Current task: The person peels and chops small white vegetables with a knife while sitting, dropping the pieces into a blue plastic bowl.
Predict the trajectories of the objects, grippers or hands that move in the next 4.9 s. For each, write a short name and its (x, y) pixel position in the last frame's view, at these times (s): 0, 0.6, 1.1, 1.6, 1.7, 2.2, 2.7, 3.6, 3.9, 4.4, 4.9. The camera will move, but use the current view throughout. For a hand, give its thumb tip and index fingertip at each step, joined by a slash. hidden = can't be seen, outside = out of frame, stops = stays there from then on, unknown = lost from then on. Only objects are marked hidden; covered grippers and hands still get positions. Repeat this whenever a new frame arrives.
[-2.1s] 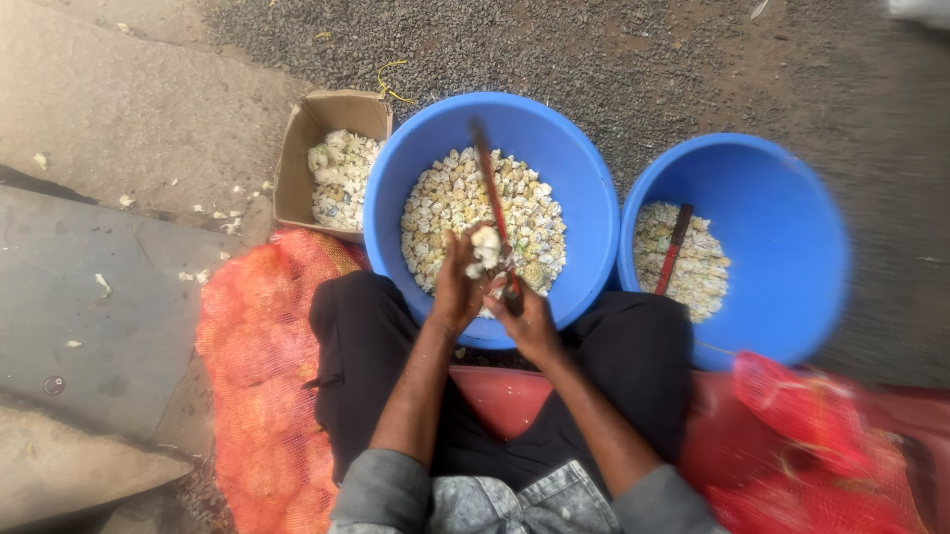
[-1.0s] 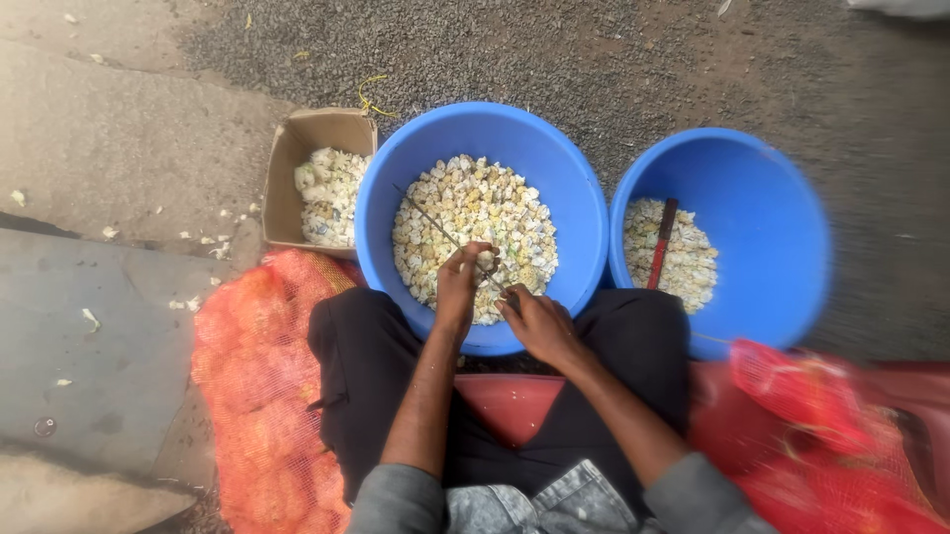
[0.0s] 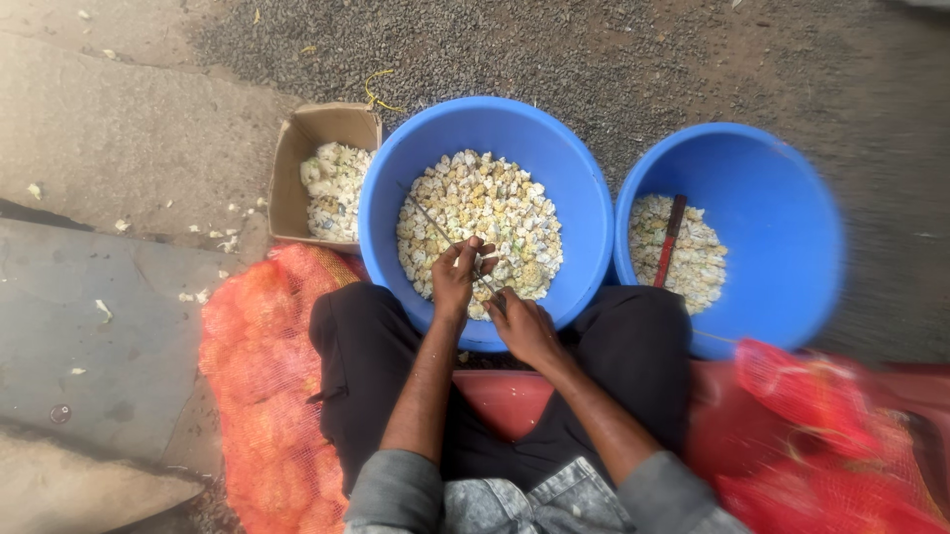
long red and black knife: (456, 249) (476, 232) (541, 210) (607, 187) (612, 187) (585, 171) (467, 249) (536, 238) (526, 239) (512, 240) (468, 240)
small white cauliflower floret: hidden hidden hidden hidden hidden (500, 289) (471, 262) hidden hidden hidden hidden
small white cauliflower piece: hidden hidden hidden hidden hidden hidden hidden hidden hidden (272, 201) (460, 257)
left hand: (474, 239)/(482, 244) (440, 246)/(473, 246) (482, 250)/(483, 242) (457, 291)/(446, 269) (483, 310)/(465, 286) (499, 285)/(505, 285) (433, 246)/(480, 256) (319, 182)/(308, 165) (309, 170)/(260, 149) (294, 187)/(266, 191) (433, 234)/(463, 237)
right hand: (486, 306)/(502, 303) (487, 302)/(495, 311) (477, 307)/(491, 313) (579, 247)/(571, 255) (580, 246)/(572, 251) (563, 243)/(553, 247) (493, 314)/(504, 318) (517, 291)/(504, 299) (512, 294)/(501, 302) (503, 300)/(497, 304) (482, 307)/(483, 312)

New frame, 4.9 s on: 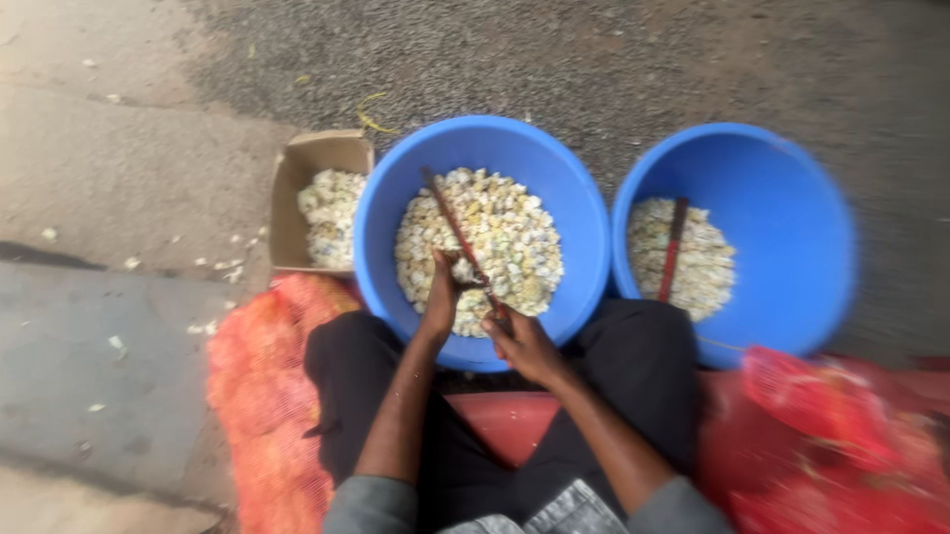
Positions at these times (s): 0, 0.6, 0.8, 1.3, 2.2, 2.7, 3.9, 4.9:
long red and black knife: (468, 254) (485, 261) (491, 263) (530, 244) (472, 299) (467, 296) (518, 221) (454, 263)
white cauliflower floret: hidden hidden hidden hidden (453, 275) (456, 283) (482, 281) (448, 271)
left hand: (431, 249)/(463, 249) (476, 263)/(473, 249) (484, 272)/(478, 237) (532, 310)/(528, 291) (424, 256)/(457, 258) (417, 260)/(463, 270) (493, 280)/(483, 258) (473, 261)/(475, 256)
right hand: (485, 321)/(486, 325) (474, 322)/(484, 328) (492, 311)/(485, 326) (525, 305)/(520, 314) (482, 335)/(495, 331) (478, 335)/(492, 336) (484, 305)/(491, 291) (483, 324)/(494, 317)

